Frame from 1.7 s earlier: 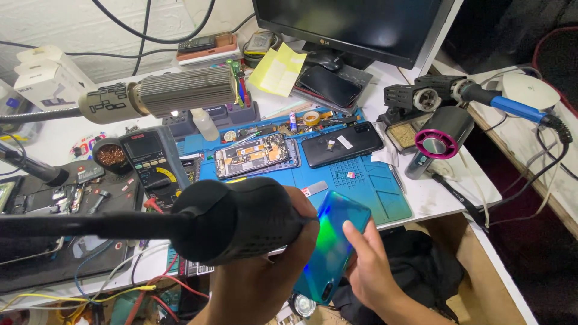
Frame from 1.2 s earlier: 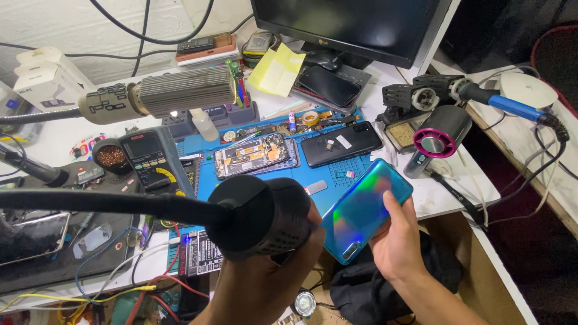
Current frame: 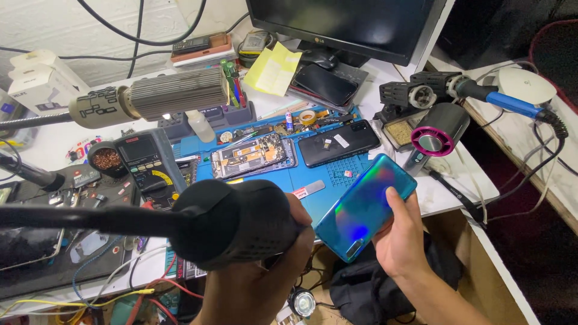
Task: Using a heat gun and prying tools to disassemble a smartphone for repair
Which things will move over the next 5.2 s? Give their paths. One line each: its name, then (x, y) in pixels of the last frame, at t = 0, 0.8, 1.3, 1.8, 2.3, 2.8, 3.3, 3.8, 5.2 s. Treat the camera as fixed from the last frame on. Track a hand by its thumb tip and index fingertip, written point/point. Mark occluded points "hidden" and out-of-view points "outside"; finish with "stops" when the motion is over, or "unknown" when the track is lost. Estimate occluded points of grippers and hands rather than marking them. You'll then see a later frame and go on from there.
black heat gun: (239, 222) (224, 247) (221, 242) (218, 225) (209, 225) (207, 234) (201, 240) (145, 245) (226, 227)
teal iridescent smartphone: (365, 208) (323, 281) (331, 263) (332, 265) (331, 265) (331, 269) (329, 272) (335, 230) (337, 221)
left hand: (306, 232)/(304, 221) (308, 232)/(294, 221) (305, 227)/(296, 218) (297, 223)/(294, 215) (292, 223)/(288, 218) (295, 231)/(292, 223) (291, 229)/(289, 218) (261, 213)/(246, 200) (277, 240)/(272, 224)
right hand: (391, 190)/(389, 171) (315, 246)/(303, 221) (324, 232)/(315, 216) (323, 234)/(313, 227) (323, 234)/(312, 229) (322, 236)/(309, 227) (318, 240)/(307, 233) (346, 212)/(343, 194) (391, 208)/(356, 189)

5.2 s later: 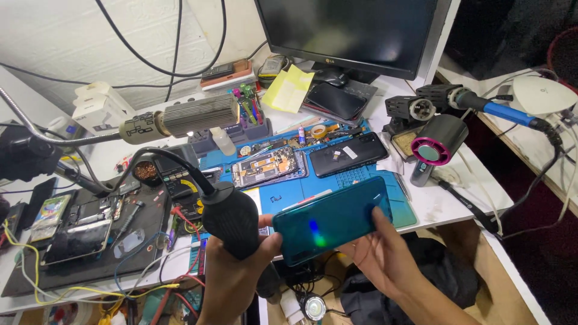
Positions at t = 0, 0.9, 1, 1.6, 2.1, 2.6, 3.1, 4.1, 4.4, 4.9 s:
black heat gun: (235, 223) (223, 224) (234, 227) (142, 292) (185, 281) (183, 255) (205, 257) (221, 228) (204, 229) (244, 230)
teal iridescent smartphone: (331, 220) (310, 283) (316, 286) (341, 214) (324, 234) (320, 240) (322, 236) (319, 236) (319, 236) (334, 234)
left hand: (278, 236)/(275, 223) (260, 246)/(264, 234) (269, 249)/(266, 236) (178, 287)/(167, 261) (273, 249)/(235, 242) (271, 237)/(234, 229) (287, 259)/(263, 250) (293, 233)/(286, 242) (281, 225)/(279, 238) (293, 249)/(287, 228)
right hand: (377, 209)/(351, 192) (345, 261)/(312, 272) (344, 261)/(301, 287) (366, 205)/(322, 203) (349, 225)/(308, 237) (345, 230)/(305, 240) (346, 226)/(306, 231) (344, 229)/(315, 227) (344, 228)/(313, 228) (359, 219)/(320, 220)

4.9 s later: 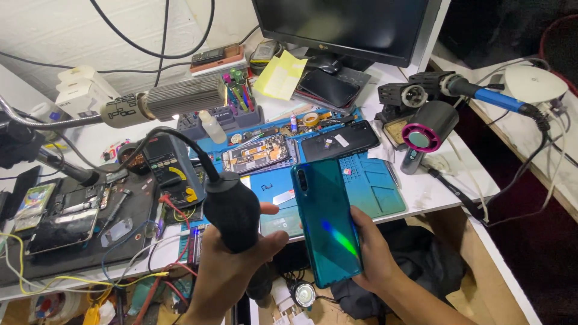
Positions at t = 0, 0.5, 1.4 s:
black heat gun: (235, 217) (242, 219) (204, 219)
teal iridescent smartphone: (326, 221) (308, 236) (282, 239)
left hand: (285, 235)/(279, 214) (290, 233)/(276, 232) (261, 236)/(241, 235)
right hand: (352, 207)/(312, 208) (338, 214)/(307, 209) (401, 162)/(434, 155)

